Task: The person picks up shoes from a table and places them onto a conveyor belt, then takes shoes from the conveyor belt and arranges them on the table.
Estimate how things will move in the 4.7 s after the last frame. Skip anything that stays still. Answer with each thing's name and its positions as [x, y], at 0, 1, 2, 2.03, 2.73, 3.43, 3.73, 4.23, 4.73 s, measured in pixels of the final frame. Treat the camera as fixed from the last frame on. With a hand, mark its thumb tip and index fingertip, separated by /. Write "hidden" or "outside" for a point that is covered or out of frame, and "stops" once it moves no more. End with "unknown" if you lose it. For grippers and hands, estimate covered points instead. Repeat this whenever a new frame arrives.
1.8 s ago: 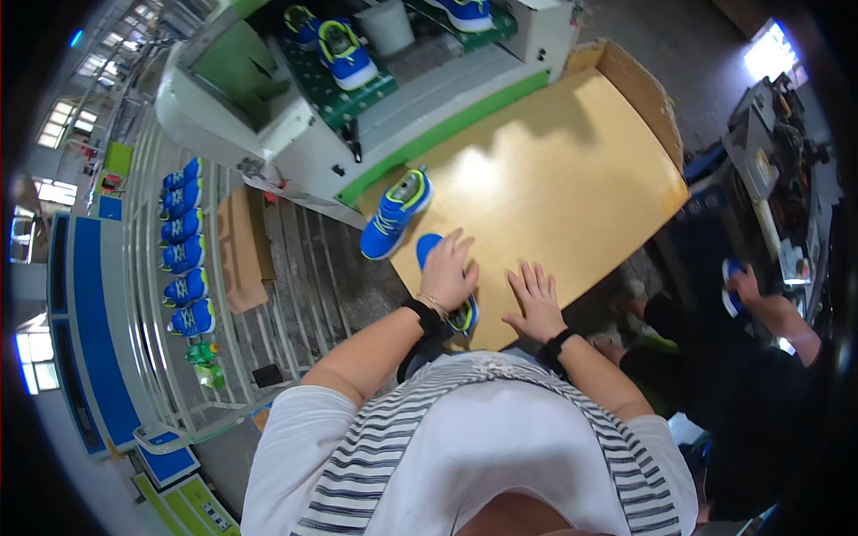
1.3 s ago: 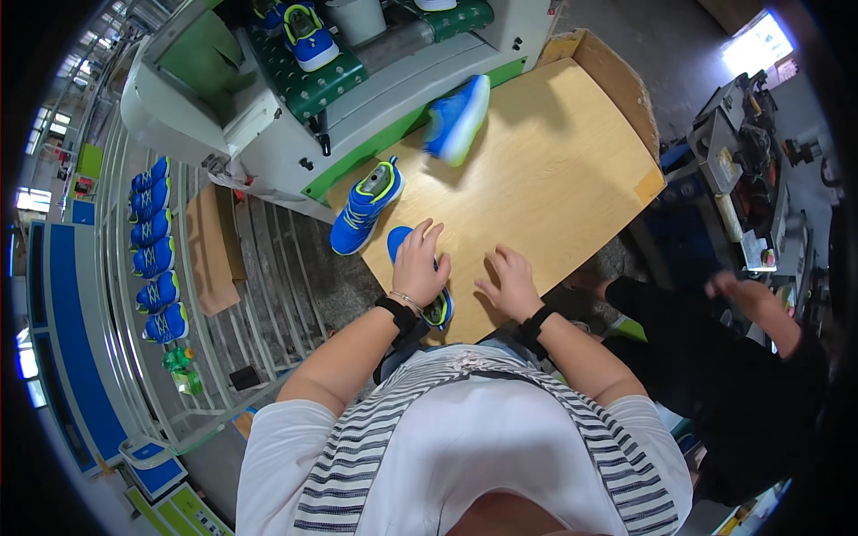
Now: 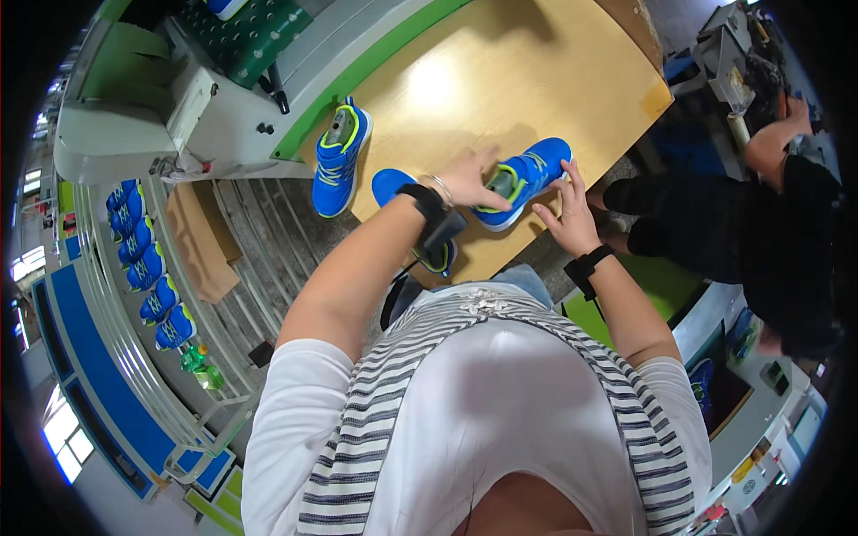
blue sneaker with lime trim: [413, 218] [257, 14] outside outside outside outside hidden hidden hidden
blue sneaker with lime trim: [339, 158] [339, 158] [405, 179] [413, 185] [427, 175] [416, 176] [417, 172] [421, 169] [436, 171]
blue sneaker with lime trim: [523, 182] [433, 185] [501, 87] [504, 96] [452, 133] [463, 159] [462, 155] stops
left hand: [507, 207]/[497, 148] outside/[227, 16] [394, 190]/[418, 164] [403, 197]/[433, 174] [424, 155]/[414, 132] [477, 171]/[481, 154] [483, 169]/[487, 156] [491, 166]/[490, 152] [467, 188]/[492, 158]
right hand: [537, 209]/[547, 181] [464, 178]/[462, 134] [510, 84]/[515, 72] [523, 91]/[525, 81] [452, 169]/[450, 124] [483, 309]/[488, 308] [446, 348]/[449, 348] [444, 359]/[448, 359] [436, 363]/[441, 362]

